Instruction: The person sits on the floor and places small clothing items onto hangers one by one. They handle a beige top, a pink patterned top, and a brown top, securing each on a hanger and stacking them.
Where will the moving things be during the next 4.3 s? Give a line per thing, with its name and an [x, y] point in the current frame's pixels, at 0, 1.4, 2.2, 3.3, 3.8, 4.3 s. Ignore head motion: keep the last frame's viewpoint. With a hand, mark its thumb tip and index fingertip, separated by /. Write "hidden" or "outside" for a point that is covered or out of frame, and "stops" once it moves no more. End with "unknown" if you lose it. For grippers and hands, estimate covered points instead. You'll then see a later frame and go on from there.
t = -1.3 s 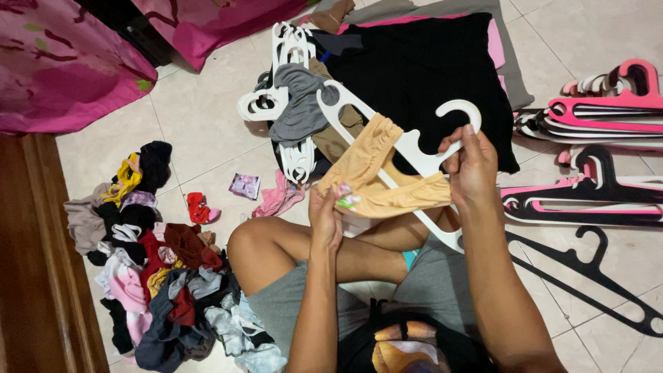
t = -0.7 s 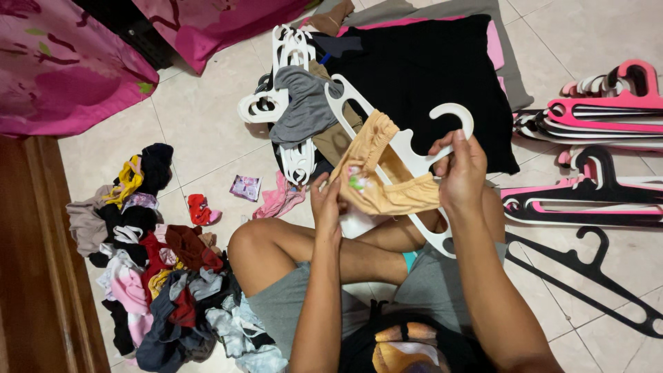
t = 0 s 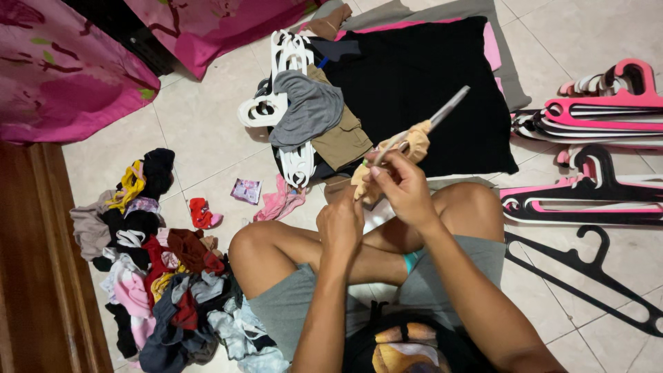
beige underwear: [399, 153] [392, 171] [360, 140] [300, 93] [300, 95] [307, 106]
white plastic hanger: [399, 145] [366, 153] [324, 135] [275, 102] [273, 111] [273, 111]
left hand: [359, 199]/[356, 189] [341, 203]/[344, 195] [320, 177]/[319, 176] [296, 114]/[289, 95] [306, 112]/[291, 93] [304, 114]/[292, 100]
right hand: [374, 170]/[370, 160] [432, 154]/[414, 146] [391, 124]/[388, 124] [330, 85]/[328, 81] [299, 109]/[305, 83] [326, 110]/[335, 86]

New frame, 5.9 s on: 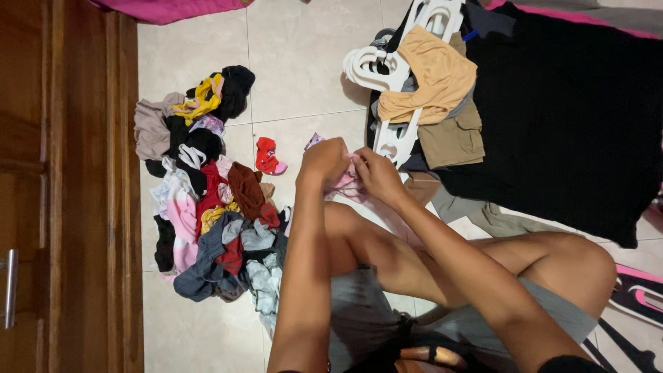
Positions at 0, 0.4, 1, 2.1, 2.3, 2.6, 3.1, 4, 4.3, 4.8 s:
pink patterned underwear: [348, 178] [364, 173] [425, 181] [466, 212] [480, 190] [477, 201] [484, 202] [488, 211] [498, 195] [491, 207]
left hand: [349, 156]/[342, 157] [374, 144]/[370, 143] [401, 152]/[408, 144] [469, 143]/[481, 140] [470, 142]/[480, 135] [506, 177]/[501, 142] [479, 192]/[490, 161] [488, 182]/[502, 173] [437, 175]/[461, 167] [420, 191]/[440, 194]
right hand: [353, 157]/[354, 158] [379, 144]/[372, 151] [441, 166]/[436, 156] [535, 184]/[539, 187] [477, 218]/[507, 202] [501, 195]/[507, 188] [524, 184]/[525, 180] [530, 192]/[525, 174] [582, 188]/[569, 171] [606, 187]/[600, 185]

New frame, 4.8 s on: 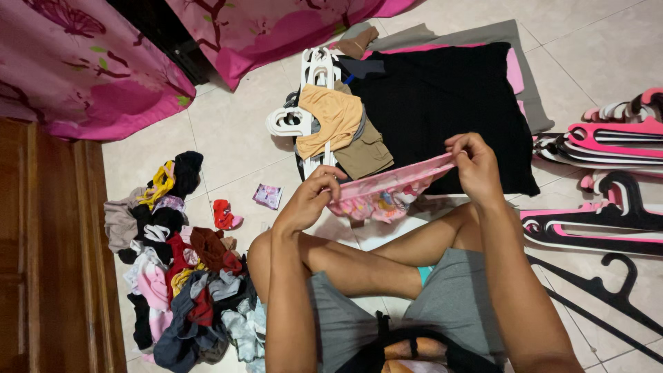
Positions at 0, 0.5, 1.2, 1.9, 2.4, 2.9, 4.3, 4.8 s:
pink patterned underwear: [387, 193] [395, 189] [389, 179] [388, 176] [396, 190] [388, 196] [410, 185] [407, 166]
left hand: [327, 196]/[339, 193] [339, 202]/[342, 205] [343, 183]/[341, 177] [335, 165]/[342, 162] [338, 164]/[347, 161] [397, 176]/[396, 170] [353, 184]/[364, 188] [404, 171]/[394, 152]
right hand: [458, 153]/[452, 152] [453, 156]/[447, 146] [441, 157]/[440, 154] [448, 160]/[436, 163] [444, 161]/[432, 166] [398, 198]/[391, 177] [454, 143]/[440, 146] [408, 170]/[404, 165]

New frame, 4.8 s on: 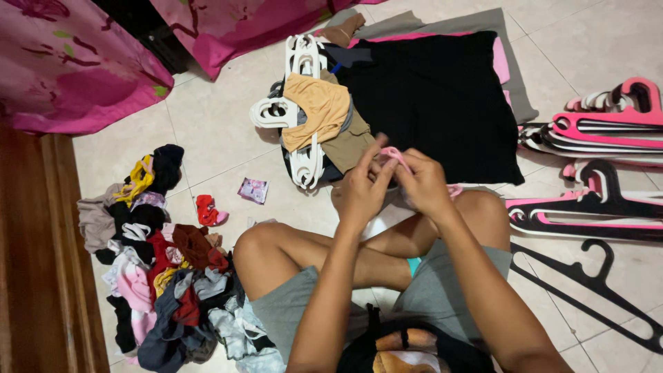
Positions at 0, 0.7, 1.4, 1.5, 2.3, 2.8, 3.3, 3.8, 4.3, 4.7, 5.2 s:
pink patterned underwear: [394, 161] [381, 163] [512, 184] [545, 193] [593, 228] [590, 233] [619, 221] [530, 187] [376, 209] [335, 210] [307, 184]
black plastic hanger: [610, 206] [610, 206] [610, 206] [610, 206] [614, 228] [610, 234] outside [578, 172] [395, 177] [367, 189] [391, 174]
left hand: [390, 166]/[380, 146] [327, 135]/[325, 130] [518, 173]/[519, 158] [554, 184]/[555, 167] [590, 221]/[593, 206] [583, 223]/[583, 218] [602, 209]/[589, 203] [523, 182]/[503, 169] [364, 197]/[342, 198] [328, 197]/[307, 196] [291, 166]/[288, 157]
right hand: [395, 164]/[390, 159] [410, 181]/[408, 175] [528, 188]/[529, 182] [559, 197]/[560, 191] [612, 207]/[627, 205] [620, 210]/[632, 216] outside [588, 140]/[598, 134] [399, 162]/[405, 147] [371, 188]/[381, 179] [406, 176]/[416, 184]

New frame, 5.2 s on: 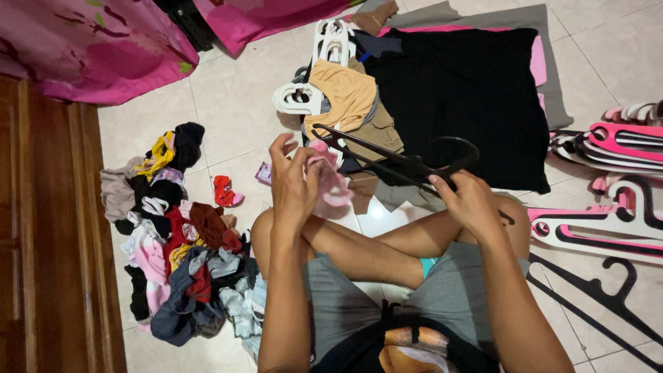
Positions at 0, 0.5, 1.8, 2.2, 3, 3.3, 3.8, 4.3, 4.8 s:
pink patterned underwear: [328, 181] [328, 182] [354, 176] [371, 184] [361, 198] [364, 198] [363, 204] [384, 183] [405, 175]
black plastic hanger: [416, 174] [416, 183] [390, 183] [390, 183] [393, 171] [410, 172] [406, 167] [375, 170] [370, 174]
left hand: [313, 161]/[311, 152] [305, 134]/[301, 137] [352, 154]/[350, 134] [372, 167]/[370, 161] [364, 174]/[358, 168] [368, 174]/[366, 168] [353, 170]/[355, 159] [327, 180]/[331, 170] [322, 186]/[325, 175]
right hand: [433, 180]/[443, 188] [434, 193]/[453, 209] [403, 194]/[407, 188] [401, 192]/[401, 183] [402, 198]/[405, 197] [375, 209]/[374, 201] [377, 225]/[384, 224] [423, 194]/[432, 183] [457, 181]/[464, 179]

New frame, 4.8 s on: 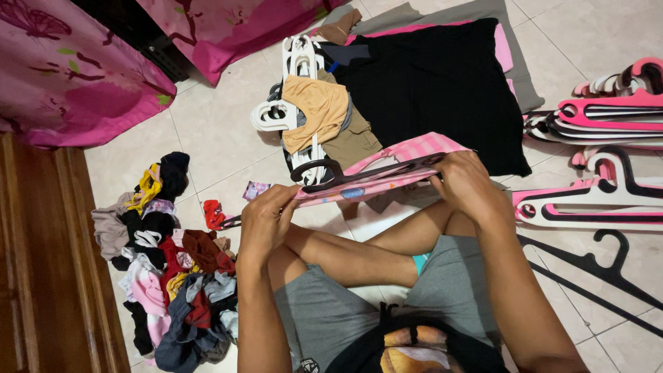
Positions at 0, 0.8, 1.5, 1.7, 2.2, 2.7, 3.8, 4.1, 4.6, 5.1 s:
pink patterned underwear: [378, 178] [372, 187] [376, 181] [373, 185] [375, 196] [372, 193] [366, 174] [372, 174] [369, 168] [373, 171]
black plastic hanger: [342, 182] [370, 178] [358, 171] [363, 172] [379, 178] [391, 171] [395, 154] [402, 154] [399, 151] [403, 156]
left hand: [298, 200]/[299, 188] [334, 188]/[332, 182] [318, 186]/[317, 176] [322, 187]/[321, 180] [340, 190]/[341, 183] [325, 187]/[318, 171] [327, 189]/[338, 178] [343, 190]/[352, 181] [339, 197]/[334, 191] [353, 200]/[350, 187]
right hand: [432, 178]/[438, 174] [398, 197]/[400, 178] [435, 169]/[418, 144] [427, 163]/[419, 151] [402, 193]/[390, 165] [399, 178]/[401, 172] [412, 159]/[413, 167] [411, 155]/[410, 162] [412, 157]/[404, 156] [411, 168]/[404, 167]

